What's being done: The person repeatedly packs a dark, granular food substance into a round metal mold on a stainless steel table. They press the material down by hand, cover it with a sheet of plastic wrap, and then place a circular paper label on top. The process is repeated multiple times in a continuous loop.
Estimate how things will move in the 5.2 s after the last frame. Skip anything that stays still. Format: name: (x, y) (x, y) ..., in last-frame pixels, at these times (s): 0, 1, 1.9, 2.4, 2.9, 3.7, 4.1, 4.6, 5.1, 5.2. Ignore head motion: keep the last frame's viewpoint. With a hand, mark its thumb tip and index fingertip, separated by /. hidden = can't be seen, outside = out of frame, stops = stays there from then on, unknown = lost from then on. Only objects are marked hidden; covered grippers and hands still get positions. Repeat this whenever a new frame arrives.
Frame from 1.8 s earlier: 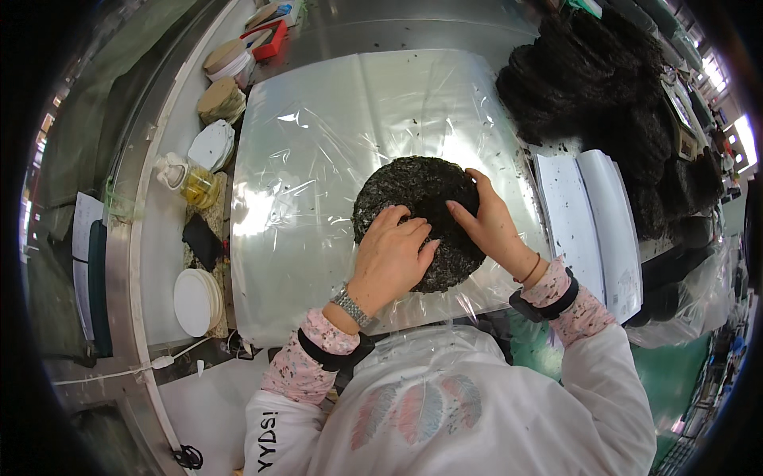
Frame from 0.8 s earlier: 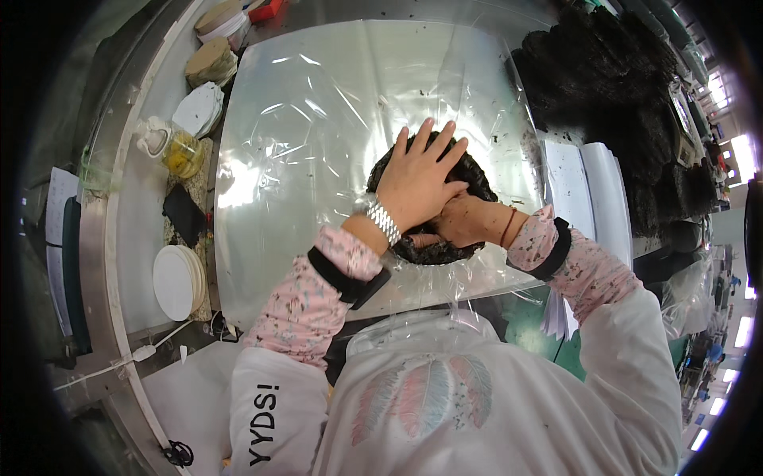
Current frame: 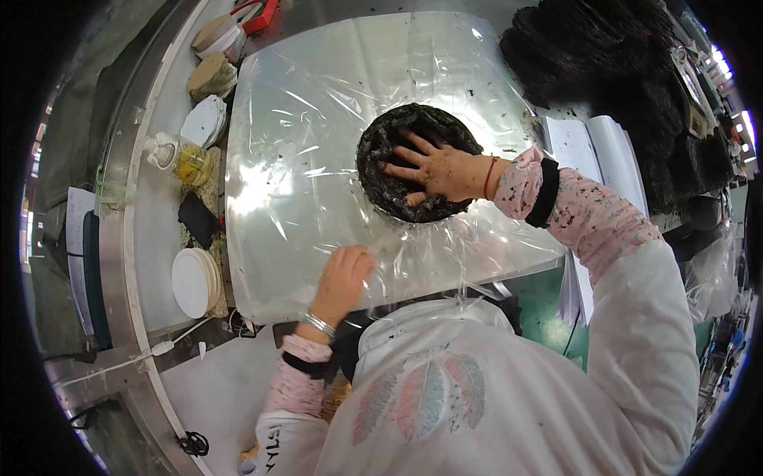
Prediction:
dark round seaweed cake: (420, 162) (418, 160) (445, 203) (437, 202) (448, 206) (443, 207) (446, 201) stops
round metal mold: (420, 174) (420, 174) (444, 206) (436, 206) (448, 208) (443, 209) (445, 205) stops
clear plastic wrap sheet: (408, 184) (416, 187) (444, 180) (444, 181) (454, 181) (445, 186) (445, 187) (451, 200) stops
left hand: (360, 268)/(357, 257) (420, 310)/(437, 291) (441, 221)/(435, 208) (441, 233)/(433, 219) (486, 234)/(461, 175) (474, 239)/(459, 210) (417, 126)/(430, 125) (443, 202)/(453, 195) (446, 203)/(458, 174) (446, 206)/(458, 162)
right hand: (406, 209)/(384, 169) (404, 201)/(383, 165) (464, 228)/(441, 199) (468, 240)/(460, 201) (557, 162)/(549, 141) (470, 193)/(451, 160) (439, 208)/(426, 185) (446, 226)/(439, 208) (462, 233)/(460, 207) (450, 228)/(450, 209)

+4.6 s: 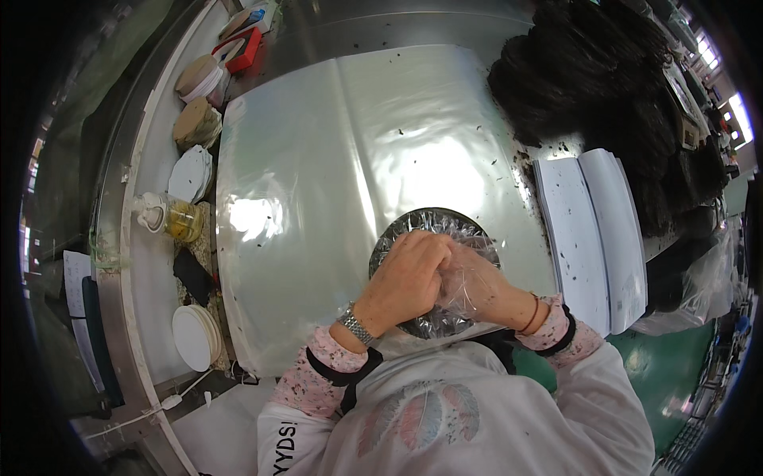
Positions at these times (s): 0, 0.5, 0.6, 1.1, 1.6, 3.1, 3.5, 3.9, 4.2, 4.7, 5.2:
dark round seaweed cake: (434, 271) (437, 274) (439, 268) (425, 265) (393, 257) (417, 261) (424, 263) (426, 268) (434, 270) (439, 253) (453, 262)
round metal mold: (434, 273) (434, 273) (437, 269) (431, 269) (425, 266) (429, 269) (429, 269) (429, 269) (431, 273) (437, 263) (454, 284)
clear plastic wrap sheet: (439, 264) (443, 266) (439, 261) (425, 265) (393, 257) (417, 261) (424, 263) (426, 268) (434, 270) (439, 253) (453, 262)
round printed paper label: hidden hidden hidden hidden hidden (418, 268) (432, 269) (429, 270) (435, 272) (438, 254) (455, 256)
left hand: (430, 271)/(439, 266) (434, 271)/(445, 241) (433, 278)/(444, 232) (462, 304)/(459, 252) (442, 291)/(454, 255) (438, 308)/(439, 270) (451, 302)/(450, 262) (414, 333)/(420, 299) (417, 315)/(419, 289) (377, 229)/(387, 218) (426, 258)/(432, 233)
right hand: (434, 291)/(427, 274) (450, 303)/(447, 277) (438, 294)/(438, 275) (467, 256)/(478, 213) (469, 261)/(476, 220) (472, 313)/(463, 270) (462, 321)/(456, 266) (421, 285)/(414, 228) (413, 313)/(394, 257) (407, 371)/(388, 304) (423, 315)/(420, 261)

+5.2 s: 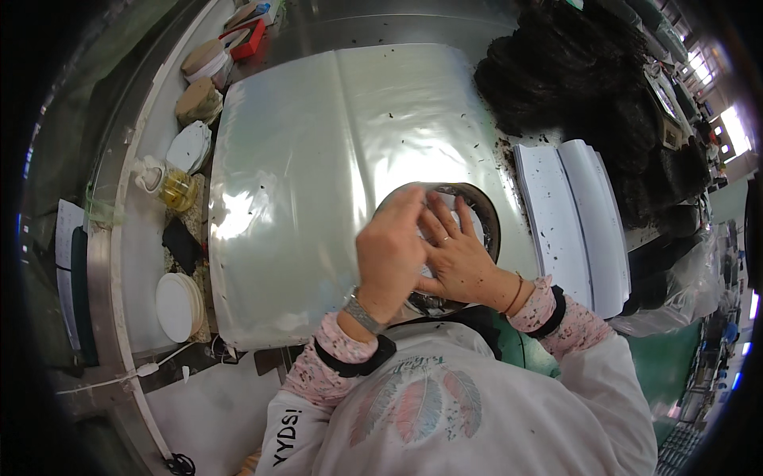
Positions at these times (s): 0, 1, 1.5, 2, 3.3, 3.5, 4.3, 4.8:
dark round seaweed cake: (436, 246) (424, 158) outside outside outside outside hidden hidden
round metal mold: (438, 248) (339, 254) (417, 197) (375, 297) (364, 152) stops
clear plastic wrap sheet: (436, 246) (424, 158) outside outside outside outside hidden hidden
round printed paper label: (439, 240) (424, 155) outside outside outside outside hidden hidden
clear plastic wrap sheet: hidden (358, 166) (352, 181) (365, 183) (395, 165) (399, 164) (365, 189) (365, 189)
dark round seaweed cake: hidden hidden hidden hidden (626, 200) (629, 206) (547, 190) (541, 189)
dark round seaweed cake: hidden hidden hidden hidden (622, 209) (625, 216) (548, 196) (540, 186)
left hand: (411, 214)/(417, 190) (289, 241)/(283, 225) (367, 309)/(357, 297) (351, 222)/(347, 219) (313, 330)/(305, 304) (314, 324)/(307, 295) (253, 305)/(237, 277) (193, 302)/(174, 293)
right hand: (407, 277)/(405, 225) (465, 104)/(455, 106) (447, 255)/(449, 243) (441, 326)/(436, 316) (632, 219)/(635, 220) (625, 236)/(640, 224) (576, 216)/(578, 211) (540, 228)/(573, 196)

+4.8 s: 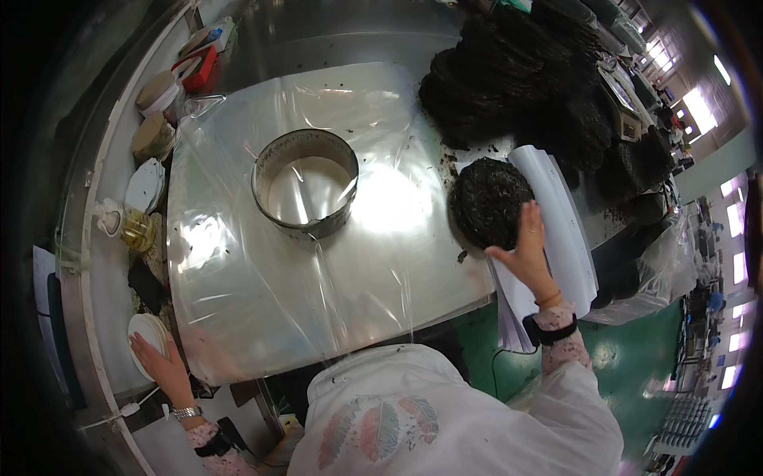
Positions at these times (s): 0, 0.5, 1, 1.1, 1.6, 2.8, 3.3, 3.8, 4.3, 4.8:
dark round seaweed cake: (494, 202) (497, 202) (421, 139) (372, 140) (309, 173) (336, 235) (337, 249) (336, 251) (335, 251) (335, 244)
round white paper disc: (147, 345) (145, 338) (297, 173) (297, 173) hidden hidden hidden hidden hidden hidden
left hand: (162, 338)/(144, 329) (153, 348)/(153, 353) (300, 218)/(305, 200) (310, 215)/(314, 203) (308, 208)/(269, 149) (328, 258)/(312, 225) (339, 285)/(333, 279) (338, 280)/(334, 277) (238, 387)/(230, 381) (258, 375)/(237, 352)
right hand: (495, 243)/(528, 207) (499, 242)/(505, 202) (450, 197)/(433, 145) (409, 193)/(383, 143) (337, 216)/(308, 148) (351, 242)/(335, 206) (355, 259)/(341, 223) (357, 260)/(341, 222) (356, 261)/(340, 225) (358, 257)/(339, 218)

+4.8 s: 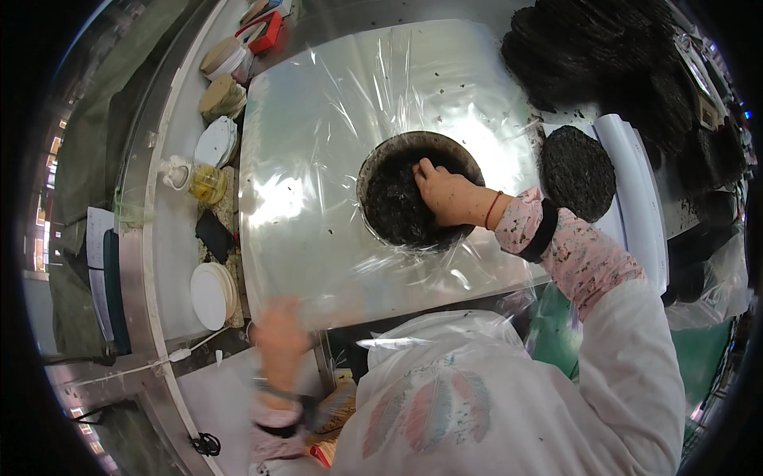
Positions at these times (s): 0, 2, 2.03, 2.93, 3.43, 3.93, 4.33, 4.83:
round metal mold: (421, 190) (434, 209) (434, 208) (427, 202) (431, 202) hidden hidden hidden
clear plastic wrap sheet: (405, 202) (405, 202) (414, 203) (420, 214) stops
dark round seaweed cake: (415, 198) (434, 217) (434, 214) (426, 211) (426, 211) hidden hidden hidden
dark round seaweed cake: (577, 174) (577, 174) (577, 174) (577, 174) (609, 142) (433, 199) (420, 197) (431, 200)
left hand: (321, 326)/(302, 302) (390, 118)/(373, 101) (395, 121)/(380, 113) (472, 266)/(484, 232) (448, 214)/(448, 193) (382, 194)/(349, 157) (438, 224)/(432, 211) (394, 228)/(402, 222)
right hand: (438, 213)/(421, 172) (413, 238)/(395, 189) (412, 239)/(393, 189) (498, 162)/(505, 126) (636, 164)/(639, 145) (469, 176)/(484, 145) (450, 183)/(473, 126) (410, 245)/(395, 194)

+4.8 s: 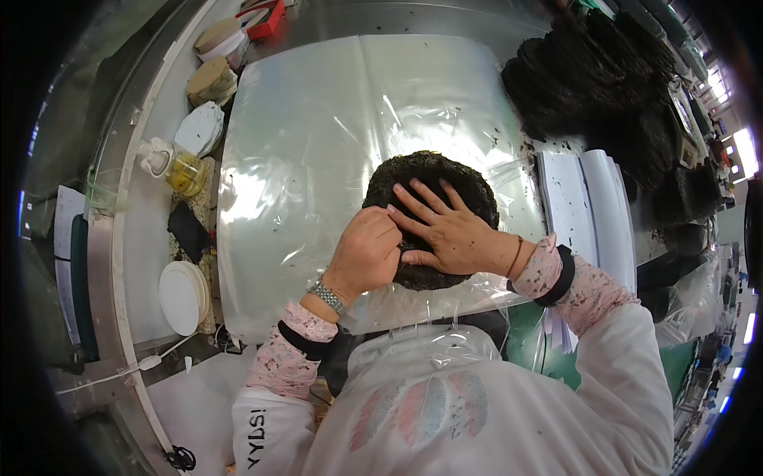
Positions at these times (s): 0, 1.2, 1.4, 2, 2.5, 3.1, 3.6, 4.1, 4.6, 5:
clear plastic wrap sheet: (414, 232) (414, 232) (414, 232) (414, 232) (417, 238) (419, 257) (441, 230) (438, 214) (440, 219) (428, 219)
dark round seaweed cake: (430, 219) (425, 218) (429, 219) (423, 206) (424, 205) (440, 242) stops
left hand: (390, 243)/(399, 238) (483, 197)/(471, 146) (436, 193)/(420, 137) (357, 303)/(351, 290) (297, 306)/(282, 263) (435, 314)/(393, 249) (447, 273)/(423, 259) (443, 273)/(440, 253) (476, 272)/(457, 228) (432, 284)/(422, 265)
right hand: (404, 261)/(392, 208) (425, 249)/(413, 241) (415, 250)/(401, 228) (417, 241)/(385, 206) (420, 239)/(386, 204) (425, 279)/(403, 239) (580, 288)/(571, 275) (438, 261)/(442, 243) (525, 203)/(485, 204) (431, 253)/(434, 238)

